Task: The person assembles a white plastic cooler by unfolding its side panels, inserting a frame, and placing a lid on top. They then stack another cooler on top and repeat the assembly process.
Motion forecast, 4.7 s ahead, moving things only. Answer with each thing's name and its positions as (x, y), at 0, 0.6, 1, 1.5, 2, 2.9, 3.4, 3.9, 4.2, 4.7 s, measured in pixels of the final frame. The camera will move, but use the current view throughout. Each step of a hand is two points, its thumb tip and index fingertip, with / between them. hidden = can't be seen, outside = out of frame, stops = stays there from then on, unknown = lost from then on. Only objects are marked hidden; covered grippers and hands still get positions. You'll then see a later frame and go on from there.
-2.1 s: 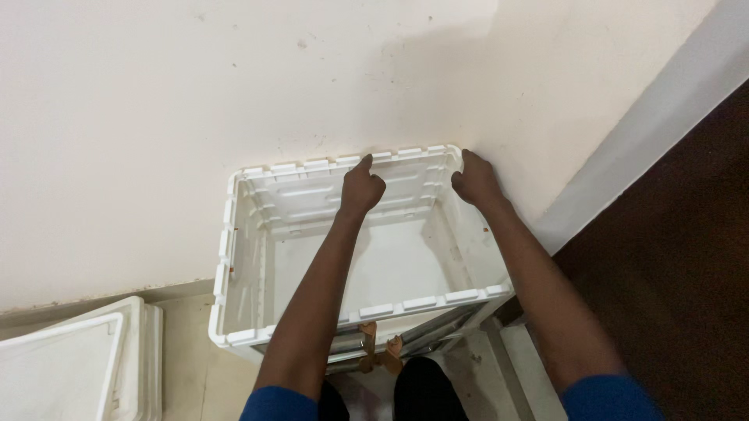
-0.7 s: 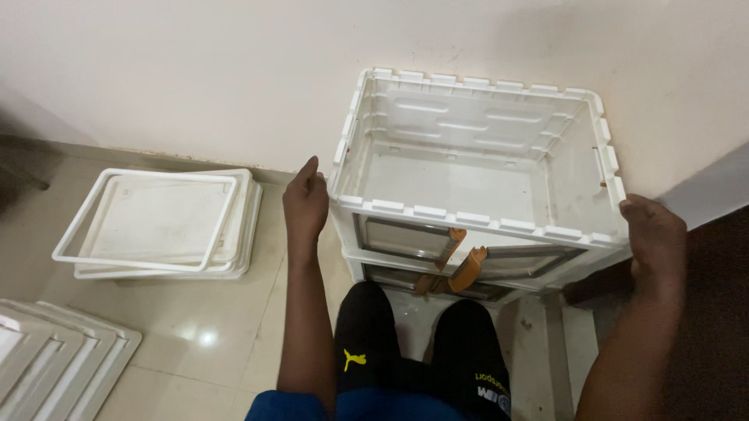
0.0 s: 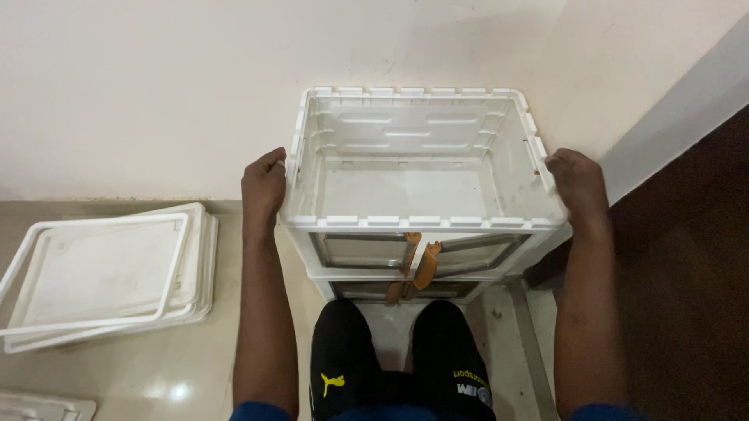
left hand: (277, 164)/(281, 151) (289, 115)/(295, 116) (299, 90)/(292, 93) (335, 200)/(355, 168) (392, 271)/(407, 246) (367, 276)/(383, 233) (303, 229)/(318, 192) (166, 254)/(186, 214) (71, 297)/(104, 263) (49, 314)/(87, 287)
right hand: (550, 163)/(545, 167) (496, 112)/(509, 110) (498, 98)/(521, 109) (511, 182)/(515, 159) (443, 269)/(445, 244) (429, 259)/(434, 226) (355, 217)/(347, 190) (254, 234)/(247, 208) (179, 258)/(178, 244) (149, 267)/(160, 273)

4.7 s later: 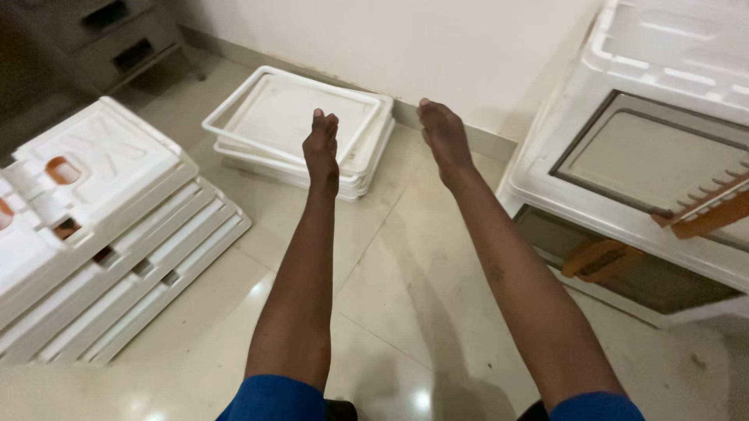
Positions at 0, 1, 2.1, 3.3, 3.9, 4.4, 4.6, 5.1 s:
white rectangular plastic rim frame: (293, 117) (293, 117) (301, 112) (398, 17) (631, 21) outside outside outside
left hand: (314, 114)/(329, 117) (265, 135)/(280, 135) (261, 160)/(267, 165) (327, 62)/(330, 60) (570, 43)/(573, 40) (739, 71)/(748, 82) outside (739, 93)/(740, 93)
right hand: (422, 103)/(419, 118) (366, 126)/(368, 133) (346, 160)/(351, 160) (542, 56)/(536, 55) outside outside outside outside

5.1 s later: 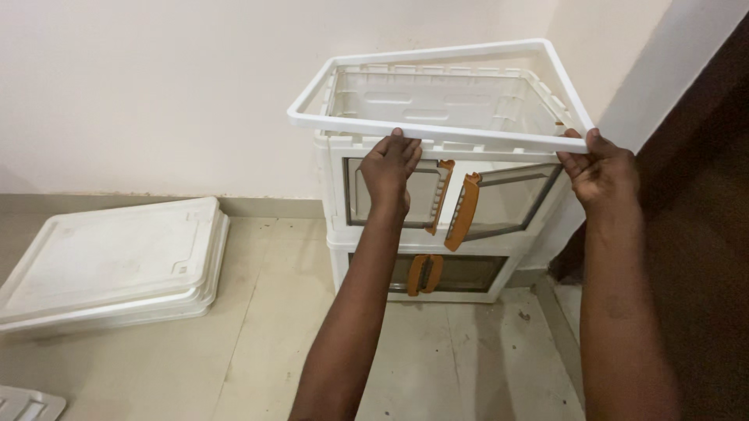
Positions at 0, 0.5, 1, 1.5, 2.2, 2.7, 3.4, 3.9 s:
white rectangular plastic rim frame: (439, 92) (446, 100) (447, 96) (447, 106) (451, 103) (450, 102) (454, 112) (452, 104)
left hand: (400, 135)/(405, 133) (388, 135)/(396, 148) (385, 136)/(390, 147) (394, 142)/(386, 141) (315, 116)/(306, 108) (311, 128)/(305, 121) (326, 134)/(322, 126) (336, 153)/(327, 129)
right hand: (596, 131)/(586, 140) (601, 122)/(587, 133) (599, 123)/(590, 132) (595, 133)/(589, 138) (601, 138)/(600, 138) (592, 149)/(602, 128) (578, 160)/(596, 145) (568, 158)/(585, 139)

